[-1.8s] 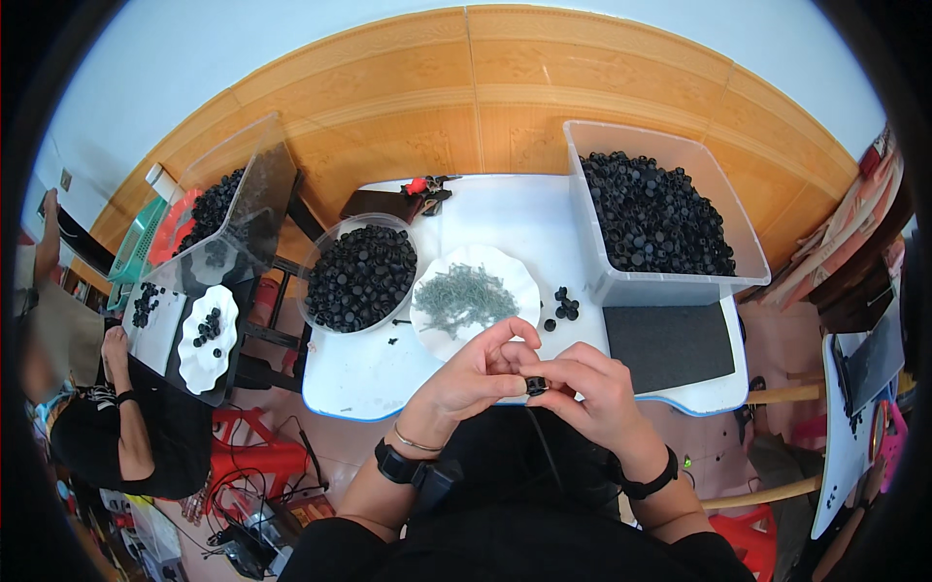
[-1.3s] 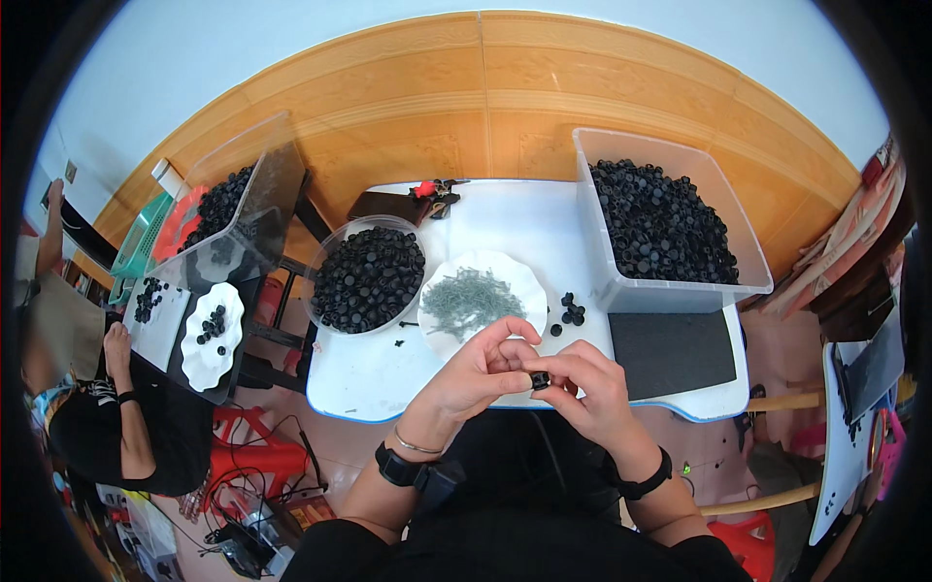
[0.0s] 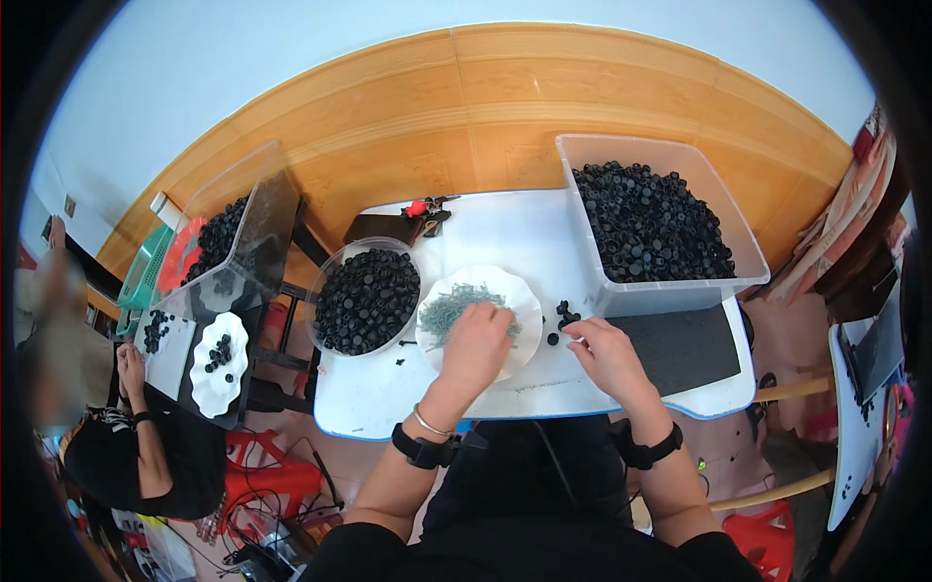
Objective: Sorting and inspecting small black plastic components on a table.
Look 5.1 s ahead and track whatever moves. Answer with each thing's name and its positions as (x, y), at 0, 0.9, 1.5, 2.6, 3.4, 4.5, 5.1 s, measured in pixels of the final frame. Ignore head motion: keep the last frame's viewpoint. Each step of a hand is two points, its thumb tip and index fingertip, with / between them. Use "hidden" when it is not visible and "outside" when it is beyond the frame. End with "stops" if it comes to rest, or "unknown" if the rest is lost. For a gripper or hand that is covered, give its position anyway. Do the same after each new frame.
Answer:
white plate of small springs: (478, 319) (478, 319) (478, 319) (478, 319) (478, 319) (482, 295) (481, 282)
left hand: (507, 341)/(511, 326) (508, 341)/(508, 337) (554, 339)/(561, 316) (557, 316)/(568, 307) (558, 331)/(564, 317) (504, 354)/(505, 337) (530, 332)/(540, 325)
right hand: (572, 345)/(570, 333) (556, 346)/(552, 335) (602, 332)/(599, 328) unknown

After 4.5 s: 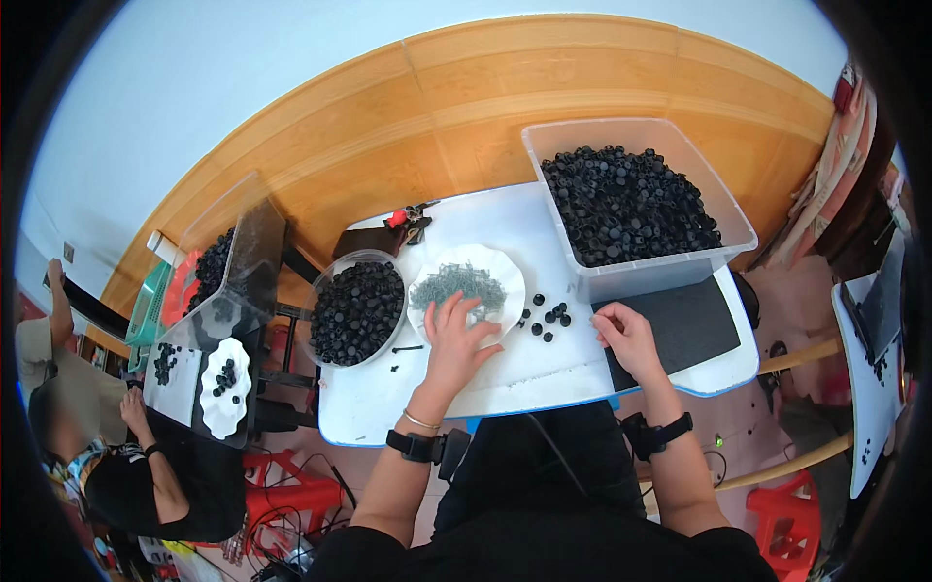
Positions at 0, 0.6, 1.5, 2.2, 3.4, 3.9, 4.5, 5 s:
small black plastic cap: hidden hidden (471, 374) (478, 356) hidden hidden hidden hidden
left hand: (496, 351)/(495, 334) (518, 327)/(528, 319) (467, 379)/(470, 364) (465, 358)/(468, 355) (494, 368)/(495, 364) (503, 337)/(500, 321) (492, 332)/(501, 322) (404, 337)/(394, 329)
right hand: (594, 319)/(594, 321) (597, 317)/(596, 319) (574, 325)/(574, 320) (493, 369)/(487, 358) (505, 377)/(497, 361) (564, 319)/(558, 306) (561, 331)/(556, 309) (587, 338)/(583, 332)

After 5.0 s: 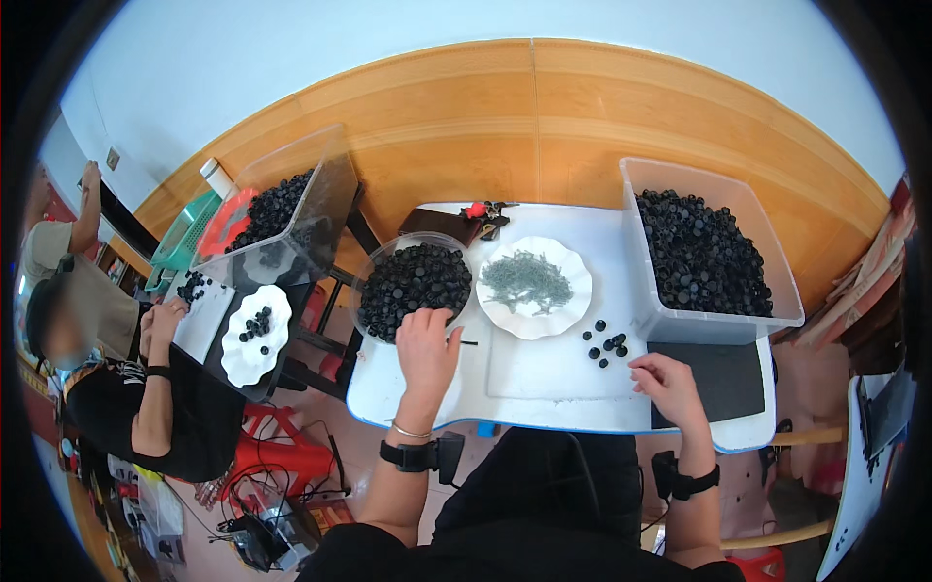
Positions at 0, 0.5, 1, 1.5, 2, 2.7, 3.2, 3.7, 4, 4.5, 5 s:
round clear bowl of black parts: (414, 287) (415, 292) (416, 326) stops
small black plastic cap: hidden hidden hidden hidden (592, 356) (570, 377) (562, 384) (567, 391) (567, 396) (566, 400) (569, 410)
left hand: (461, 330)/(454, 320) (440, 343)/(439, 339) (447, 381)/(444, 376) (590, 363)/(603, 344) (582, 362)/(593, 352) (564, 389)/(583, 361) (554, 394)/(566, 361) (555, 399)/(569, 376) (558, 402)/(571, 381) (556, 409)/(566, 385) (556, 417)/(569, 365)
right hand: (635, 373)/(633, 366) (666, 364)/(659, 358) (665, 367)/(660, 361) (652, 374)/(652, 353) (649, 374)/(647, 360) (624, 363)/(627, 340) (592, 394)/(596, 375) (580, 405)/(585, 385) (579, 410)/(582, 391) (577, 418)/(580, 401) (572, 429)/(579, 389)

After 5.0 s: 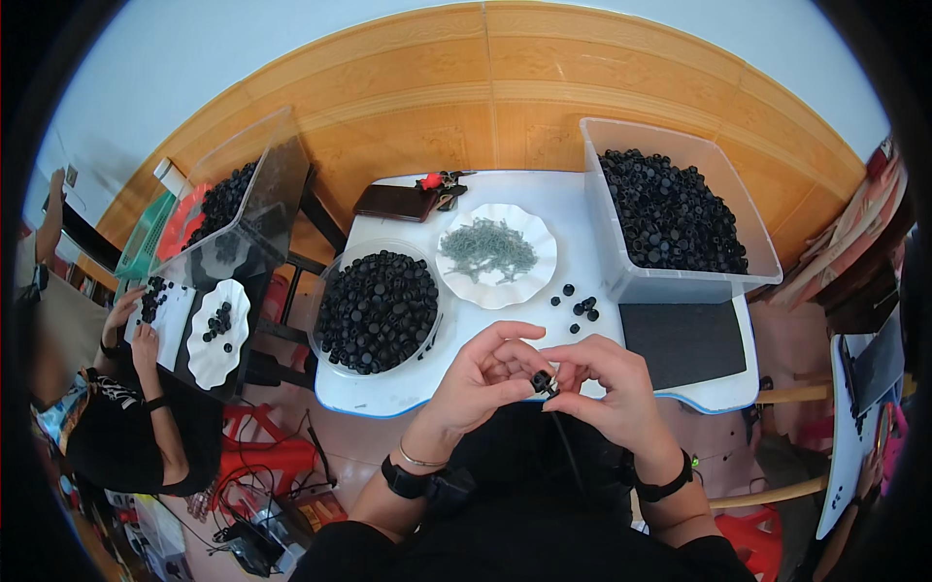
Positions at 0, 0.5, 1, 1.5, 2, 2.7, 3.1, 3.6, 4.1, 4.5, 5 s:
small black plastic cap: (542, 381) (541, 379) (542, 372) (544, 361) (544, 361) (546, 379) (548, 383) (548, 379) (548, 377) (552, 372) (553, 387)
left hand: (529, 390)/(537, 334) (526, 389)/(535, 346) (529, 383)/(531, 358) (536, 370)/(536, 348) (534, 372)/(531, 350) (533, 389)/(541, 338) (537, 391)/(552, 317) (535, 380)/(536, 346) (536, 379)/(522, 355) (541, 380)/(542, 345) (542, 394)/(562, 371)
right hand: (547, 401)/(550, 359) (545, 399)/(554, 372) (545, 393)/(554, 375) (549, 382)/(560, 362) (551, 380)/(562, 362) (547, 398)/(554, 347) (542, 412)/(536, 370) (540, 404)/(541, 364) (538, 399)/(538, 360) (542, 395)/(544, 360) (549, 402)/(540, 372)

